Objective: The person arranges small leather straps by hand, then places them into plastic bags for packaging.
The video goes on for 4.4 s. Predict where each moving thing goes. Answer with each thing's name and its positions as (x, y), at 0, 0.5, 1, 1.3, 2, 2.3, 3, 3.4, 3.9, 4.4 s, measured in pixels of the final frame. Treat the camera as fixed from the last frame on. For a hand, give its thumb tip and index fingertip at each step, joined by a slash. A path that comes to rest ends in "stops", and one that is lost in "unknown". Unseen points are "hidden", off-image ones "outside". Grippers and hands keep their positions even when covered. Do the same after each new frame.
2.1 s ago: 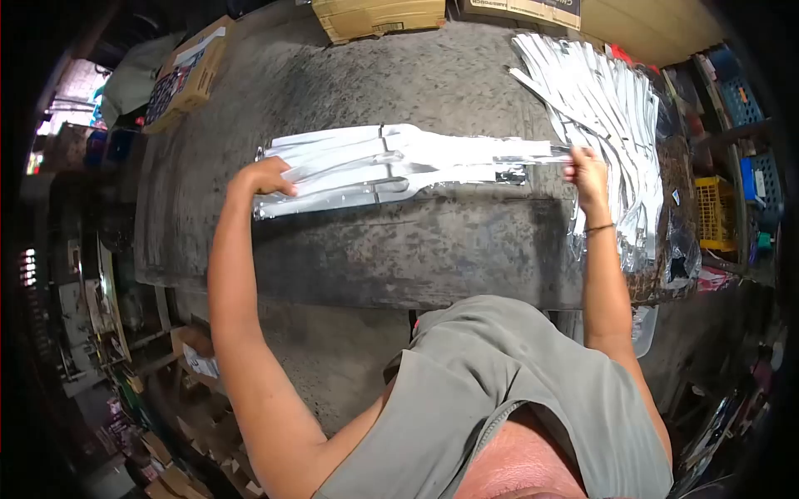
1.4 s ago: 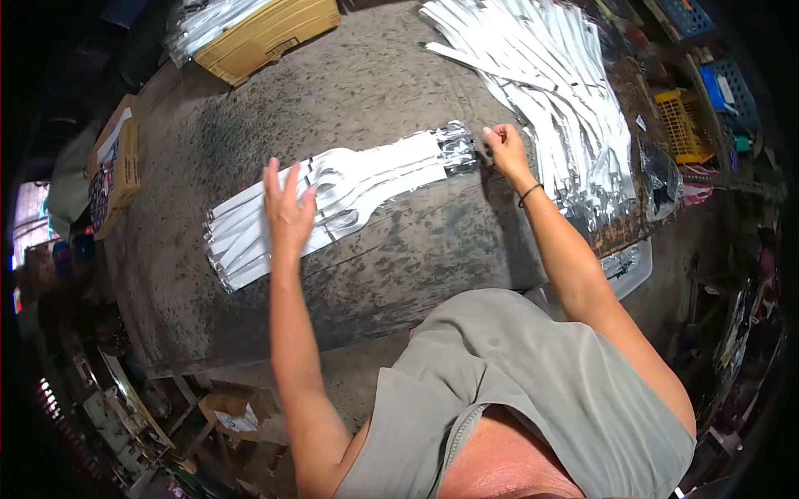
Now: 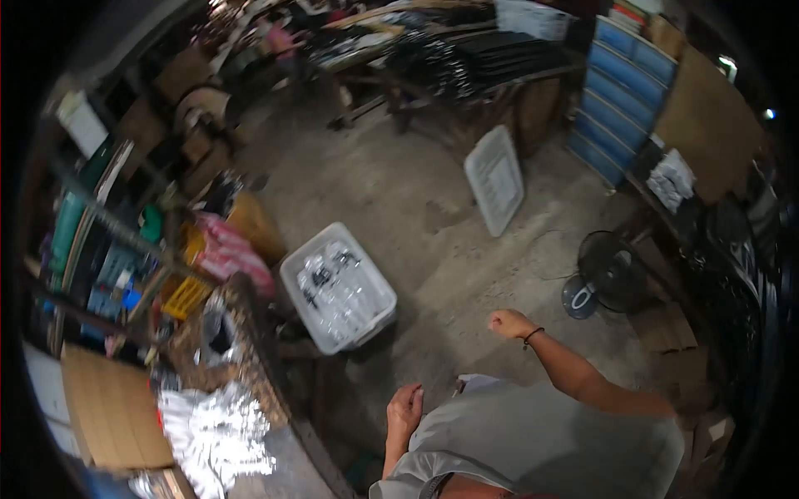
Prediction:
left hand: (420, 391)/(418, 386) (476, 281)/(475, 279) (490, 188)/(490, 188) (549, 156)/(550, 156) (642, 135)/(644, 132) (658, 150)/(663, 149) (663, 155)/(668, 157) (665, 155)/(668, 158) (663, 155)/(668, 157) (631, 146)/(631, 144)
right hand: (491, 325)/(495, 325) (546, 335)/(549, 338) (584, 250)/(584, 255) (594, 242)/(594, 246) (611, 266)/(607, 269) (559, 240)/(556, 242) (555, 197)/(550, 203) (587, 174)/(583, 179) (570, 177)/(565, 183) (553, 181)/(548, 184)

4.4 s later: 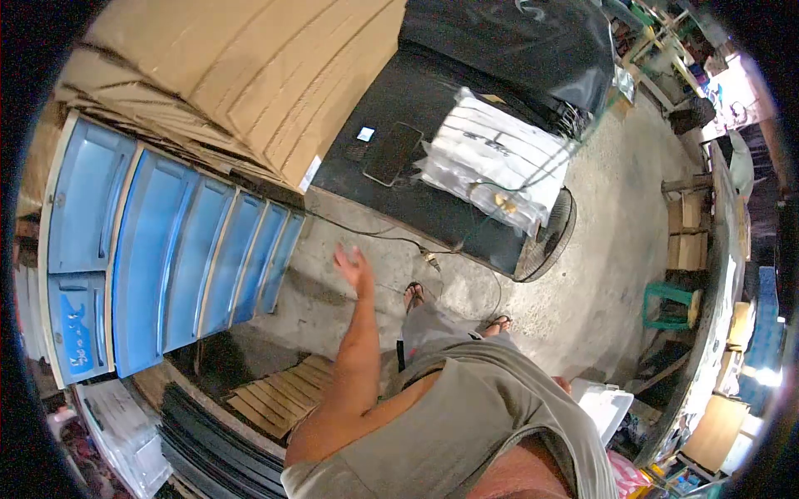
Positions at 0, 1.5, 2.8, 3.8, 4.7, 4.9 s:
green plastic stool with taped seat: (670, 307) (670, 307) hidden (650, 330) hidden hidden
left hand: (356, 248)/(337, 245) (638, 321)/(632, 313) (687, 313)/(683, 313) (672, 318)/(675, 302) (706, 387)/(705, 392) (701, 391)/(698, 396)
right hand: (554, 378)/(550, 378) (600, 406)/(594, 406) (669, 423)/(665, 428) (669, 421)/(667, 422) (679, 414)/(678, 417) (682, 407)/(680, 410)

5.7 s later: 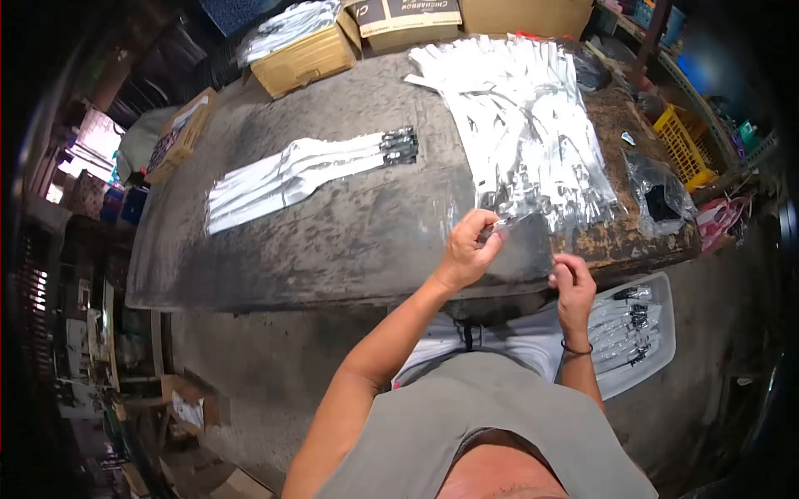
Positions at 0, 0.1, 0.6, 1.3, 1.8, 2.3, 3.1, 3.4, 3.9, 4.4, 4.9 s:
white strap in clear plastic sleeve: (489, 168) (468, 170) (438, 190) (447, 196) (455, 203) (455, 206) (460, 217) (460, 214) (453, 205) (459, 214) (460, 213)
black plastic hang tag: hidden hidden hidden hidden hidden (489, 176) (501, 206) (504, 206) (542, 193) (498, 197) (493, 194)
left hand: (497, 232)/(491, 225) (495, 242)/(488, 233) (465, 211)/(460, 201) (486, 224)/(489, 222) (502, 242)/(496, 245) (509, 224)/(504, 197) (516, 243)/(521, 230) (520, 232)/(521, 224) (498, 222)/(501, 210) (520, 232)/(523, 228) (516, 229)/(518, 228)
right hand: (556, 266)/(556, 258) (529, 262)/(533, 245) (481, 264)/(483, 261) (490, 241)/(493, 250) (523, 185)/(513, 193) (513, 203)/(512, 206) (523, 204)/(529, 217) (525, 201)/(528, 215) (554, 214)/(548, 204) (525, 208)/(520, 199) (525, 205)/(523, 200)

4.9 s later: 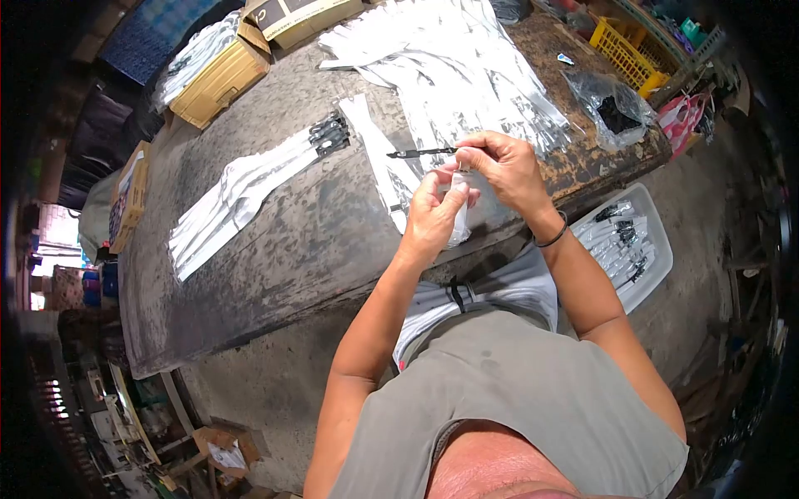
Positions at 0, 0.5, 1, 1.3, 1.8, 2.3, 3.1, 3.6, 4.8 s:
white strap in clear plastic sleeve: (396, 182) (388, 179) (382, 181) (378, 188) (387, 197) (393, 190) (358, 204) (351, 216) (376, 188)
black plastic hang tag: (424, 152) (463, 143) (469, 172) (470, 183) (472, 198) (487, 189) (489, 195) (491, 199) (479, 201)
left hand: (461, 181)/(464, 179) (451, 175)/(454, 169) (448, 180)/(446, 164) (483, 207)/(477, 187) (495, 253)/(488, 233) (475, 212)/(478, 207) (466, 216)/(457, 223) (466, 228)/(455, 235) (473, 217)/(469, 197)
right hand: (461, 153)/(459, 148) (497, 145)/(497, 139) (504, 178)/(506, 170) (479, 198)/(479, 185) (468, 190)/(478, 204) (482, 184)/(499, 198) (476, 195)/(486, 209) (477, 199)/(488, 217) (487, 178)/(488, 197)

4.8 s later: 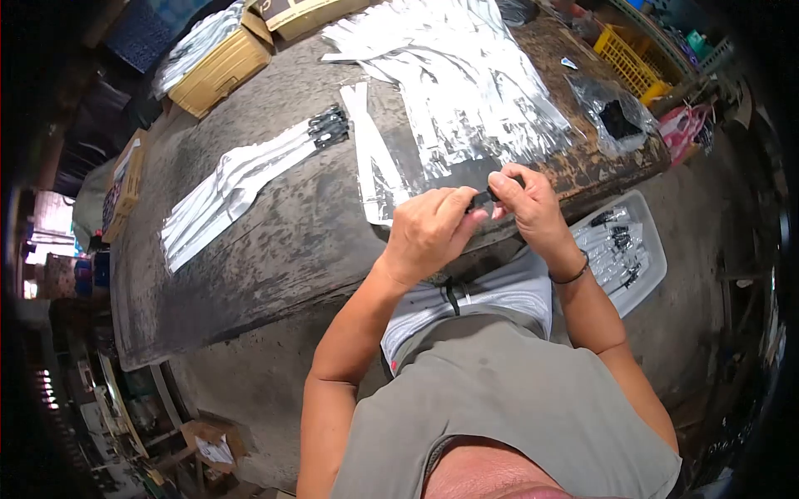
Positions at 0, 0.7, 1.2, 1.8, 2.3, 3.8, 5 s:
white strap in clear plastic sleeve: (378, 181) (379, 179) (377, 179) (388, 172) (391, 171) (626, 219) (261, 217)
black plastic hang tag: (483, 198) (490, 198) (493, 195) (493, 173) (492, 162) hidden (344, 164)
left hand: (477, 214)/(473, 195) (477, 211)/(474, 194) (481, 213)/(479, 185) (473, 200)/(472, 193) (481, 156)/(480, 154) (478, 382)/(532, 348) (207, 261)/(181, 252)
right hand: (492, 176)/(492, 195) (496, 186)/(501, 199) (495, 184)/(502, 197) (496, 155)/(509, 154) (496, 138)/(502, 133) unknown

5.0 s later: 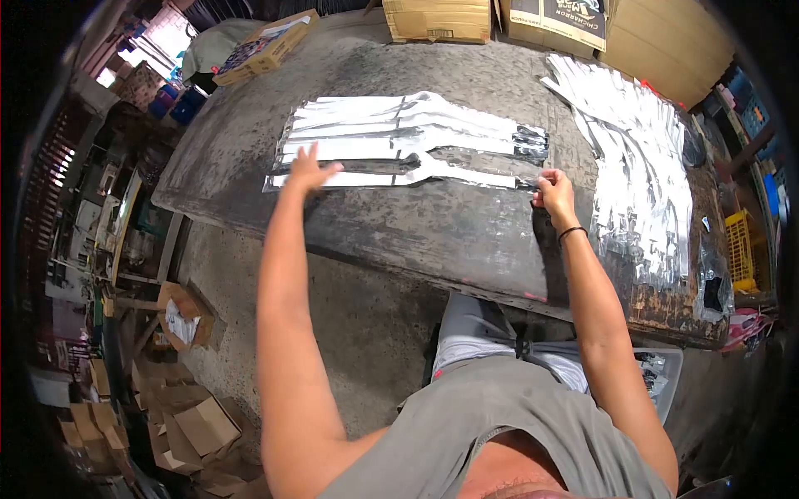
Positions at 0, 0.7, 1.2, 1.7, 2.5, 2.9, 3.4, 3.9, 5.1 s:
left hand: (337, 168)/(313, 142) (356, 171)/(323, 146) (336, 161)/(308, 149) (328, 166)/(301, 161) (325, 180)/(303, 173) (339, 194)/(317, 180) (658, 297)/(684, 216) unknown
right hand: (538, 178)/(544, 172) (524, 178)/(529, 168) (556, 358)/(561, 353) (568, 388)/(572, 389) unknown

